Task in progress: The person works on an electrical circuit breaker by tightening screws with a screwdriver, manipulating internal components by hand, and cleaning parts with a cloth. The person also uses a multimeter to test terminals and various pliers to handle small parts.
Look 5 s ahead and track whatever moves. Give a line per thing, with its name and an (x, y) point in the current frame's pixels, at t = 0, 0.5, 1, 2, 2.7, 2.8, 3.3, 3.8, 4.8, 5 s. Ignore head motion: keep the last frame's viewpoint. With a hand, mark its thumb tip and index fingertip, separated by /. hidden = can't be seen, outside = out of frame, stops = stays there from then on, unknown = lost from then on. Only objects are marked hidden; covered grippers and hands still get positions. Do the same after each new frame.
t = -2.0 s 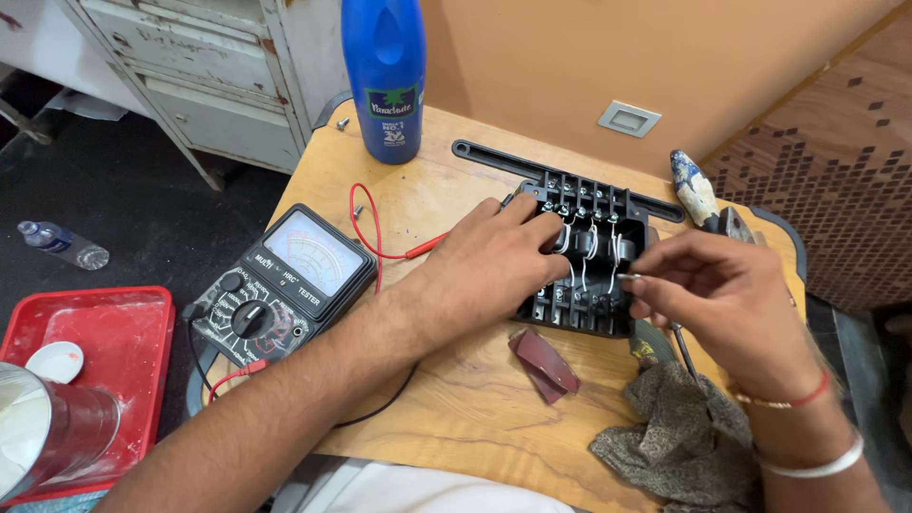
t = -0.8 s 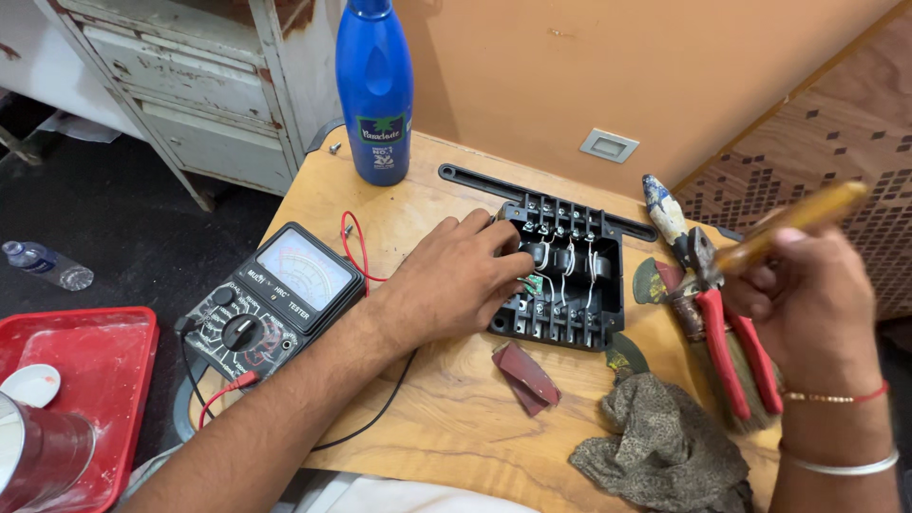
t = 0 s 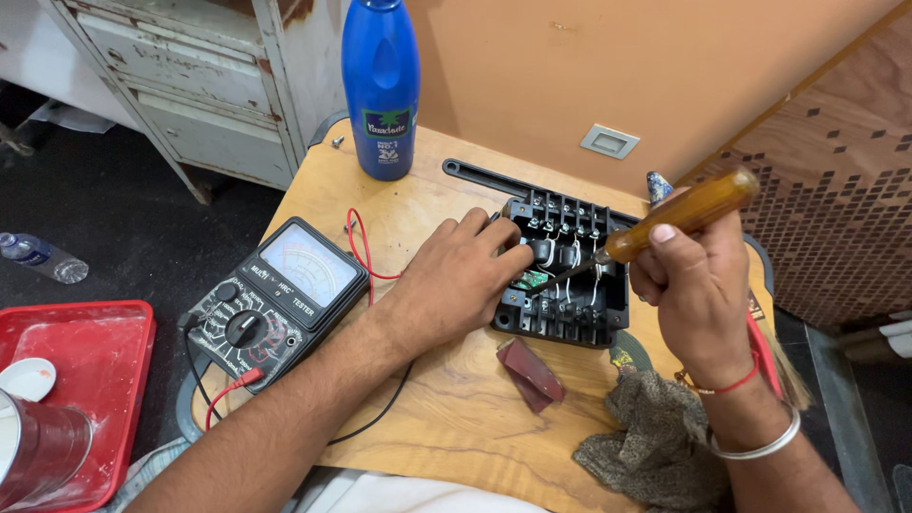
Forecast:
amber-handled screwdriver: (634, 239) (616, 219) (615, 220) (602, 212) (605, 215) (605, 215) (609, 214) (734, 275) (652, 263) (635, 260)
left hand: (501, 281)/(520, 264) (510, 281)/(521, 261) (519, 334)/(531, 275) (520, 338)/(523, 289) (527, 326)/(532, 292) (529, 322)/(530, 298) (535, 315)/(527, 297) (523, 237)/(518, 239) (529, 275)/(522, 266) (525, 274)/(521, 265)
right hand: (664, 229)/(664, 219) (647, 197)/(638, 176) (648, 201)/(644, 173) (629, 178)/(621, 186) (631, 180)/(643, 208) (631, 181)/(643, 210) (635, 182)/(638, 206) (737, 210)/(720, 238) (543, 290)/(559, 280) (540, 296)/(548, 286)

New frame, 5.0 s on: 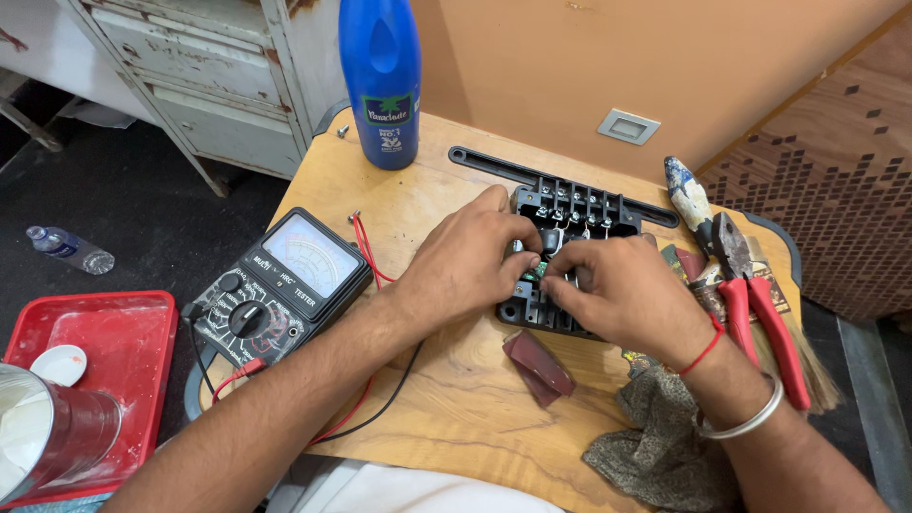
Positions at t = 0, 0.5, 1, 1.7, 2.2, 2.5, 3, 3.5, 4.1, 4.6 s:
small metal terminal clamp: hidden hidden hidden hidden hidden hidden (530, 306) (538, 309) (549, 312) (551, 303)
small terminal screw: hidden hidden hidden hidden hidden (656, 269) (616, 293) (588, 328) hidden hidden
left hand: (533, 263)/(529, 253) (527, 265)/(520, 260) (531, 267)/(520, 264) (525, 281)/(526, 274) (526, 276)/(522, 275) (523, 190)/(556, 271) (503, 242)/(560, 273) (479, 232)/(562, 255) (482, 227)/(568, 237) (485, 241)/(534, 184)
right hand: (549, 285)/(557, 275) (541, 290)/(542, 281) (578, 302)/(553, 291) (578, 307)/(542, 293) (631, 279)/(619, 269) (664, 287)/(643, 278) (628, 295)/(607, 281) (555, 335)/(556, 306) (573, 328)/(565, 307) (568, 318)/(565, 303)

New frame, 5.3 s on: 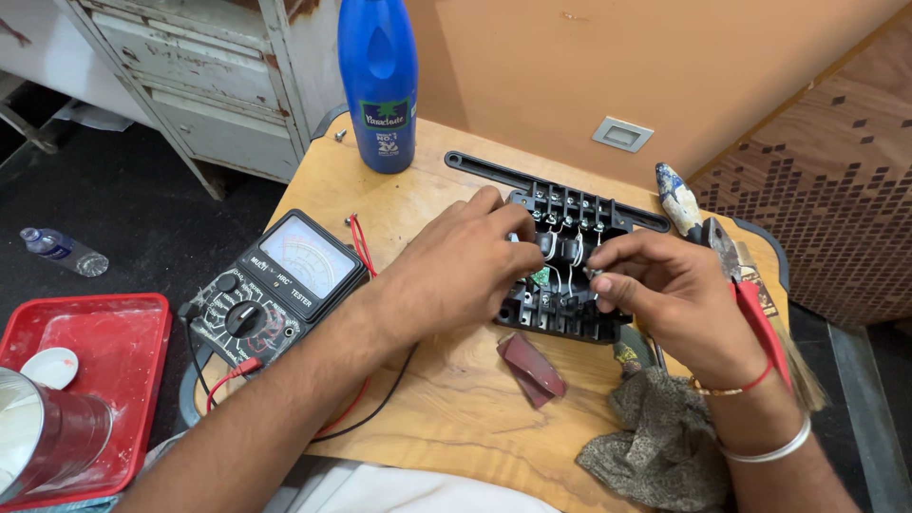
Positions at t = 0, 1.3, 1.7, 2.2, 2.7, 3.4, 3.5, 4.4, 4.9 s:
small metal terminal clamp: (593, 274) (539, 291) (550, 292) (566, 304) (573, 316) hidden hidden hidden hidden
left hand: (505, 284)/(536, 268) (479, 309)/(514, 292) (483, 330)/(526, 294) (519, 342)/(554, 298) (527, 352)/(574, 309) (523, 340)/(549, 303) (525, 338)/(550, 305) (527, 337)/(543, 298) (529, 335)/(545, 298)
right hand: (599, 283)/(594, 267) (545, 296)/(580, 266) (562, 296)/(597, 276) (575, 314)/(602, 289) (588, 328)/(633, 309) (570, 312)/(591, 270) (571, 310)/(586, 264) (570, 306)/(581, 278) (569, 311)/(582, 283)

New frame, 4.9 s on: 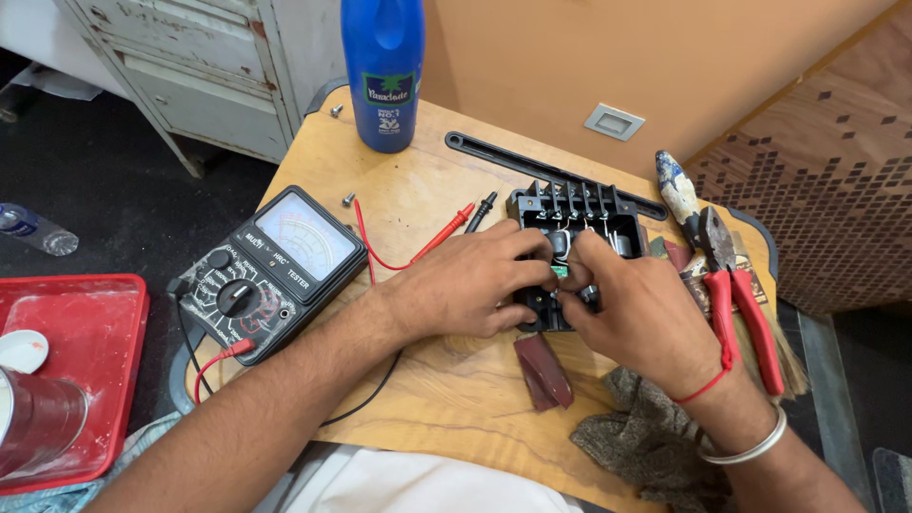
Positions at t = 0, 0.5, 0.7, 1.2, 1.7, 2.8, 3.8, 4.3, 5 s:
right hand: (568, 300)/(582, 273) (560, 302)/(576, 293) (560, 302)/(577, 294) (560, 300)/(586, 297) (557, 308)/(580, 288) (557, 303)/(578, 275) (572, 311)/(584, 286) (551, 303)/(558, 272) (564, 302)/(568, 277)

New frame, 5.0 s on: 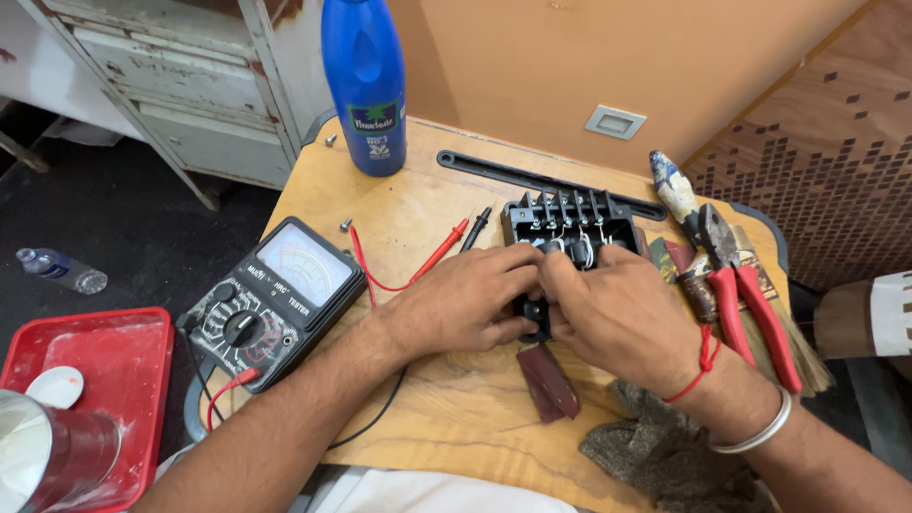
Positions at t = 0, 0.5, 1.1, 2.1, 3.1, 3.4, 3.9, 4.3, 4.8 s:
left hand: (525, 337)/(536, 295) (549, 359)/(540, 290) (555, 327)/(537, 305) (571, 308)/(564, 297) (537, 350)/(543, 309) (533, 358)/(546, 308) (539, 346)/(543, 300) (540, 347)/(553, 297) (538, 348)/(548, 291)
right hand: (561, 308)/(563, 284) (562, 313)/(569, 260) (567, 294)/(594, 250) (605, 295)/(681, 285) (601, 317)/(606, 305) (604, 314)/(595, 300) (612, 305)/(608, 294) (588, 316)/(593, 301) (580, 321)/(586, 307)

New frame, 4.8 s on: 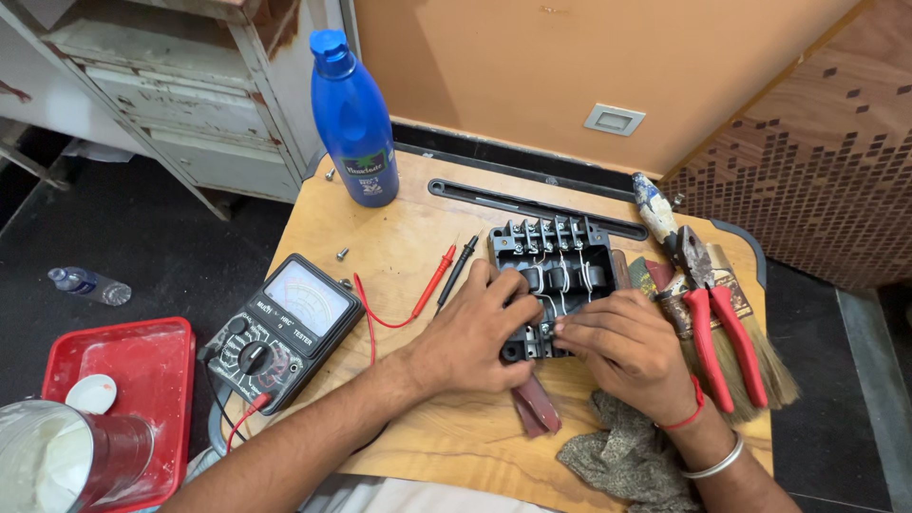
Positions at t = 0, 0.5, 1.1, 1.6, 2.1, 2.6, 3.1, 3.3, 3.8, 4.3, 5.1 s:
left hand: (525, 364)/(532, 314) (523, 363)/(528, 298) (529, 368)/(536, 319) (506, 347)/(532, 320) (495, 321)/(527, 327) (512, 314)/(527, 321) (535, 332)/(534, 312) (541, 322)/(541, 315) (488, 336)/(522, 324) (520, 380)/(526, 335) (529, 371)/(526, 329)
right hand: (559, 341)/(563, 330) (561, 342)/(565, 331) (562, 346)/(567, 334) (562, 347)/(566, 335) (561, 350)/(561, 339) (558, 349)/(562, 339) (563, 347)/(560, 340) (561, 348)/(562, 339) (562, 346)/(564, 337) (557, 340)/(568, 315) (564, 338)/(543, 330)

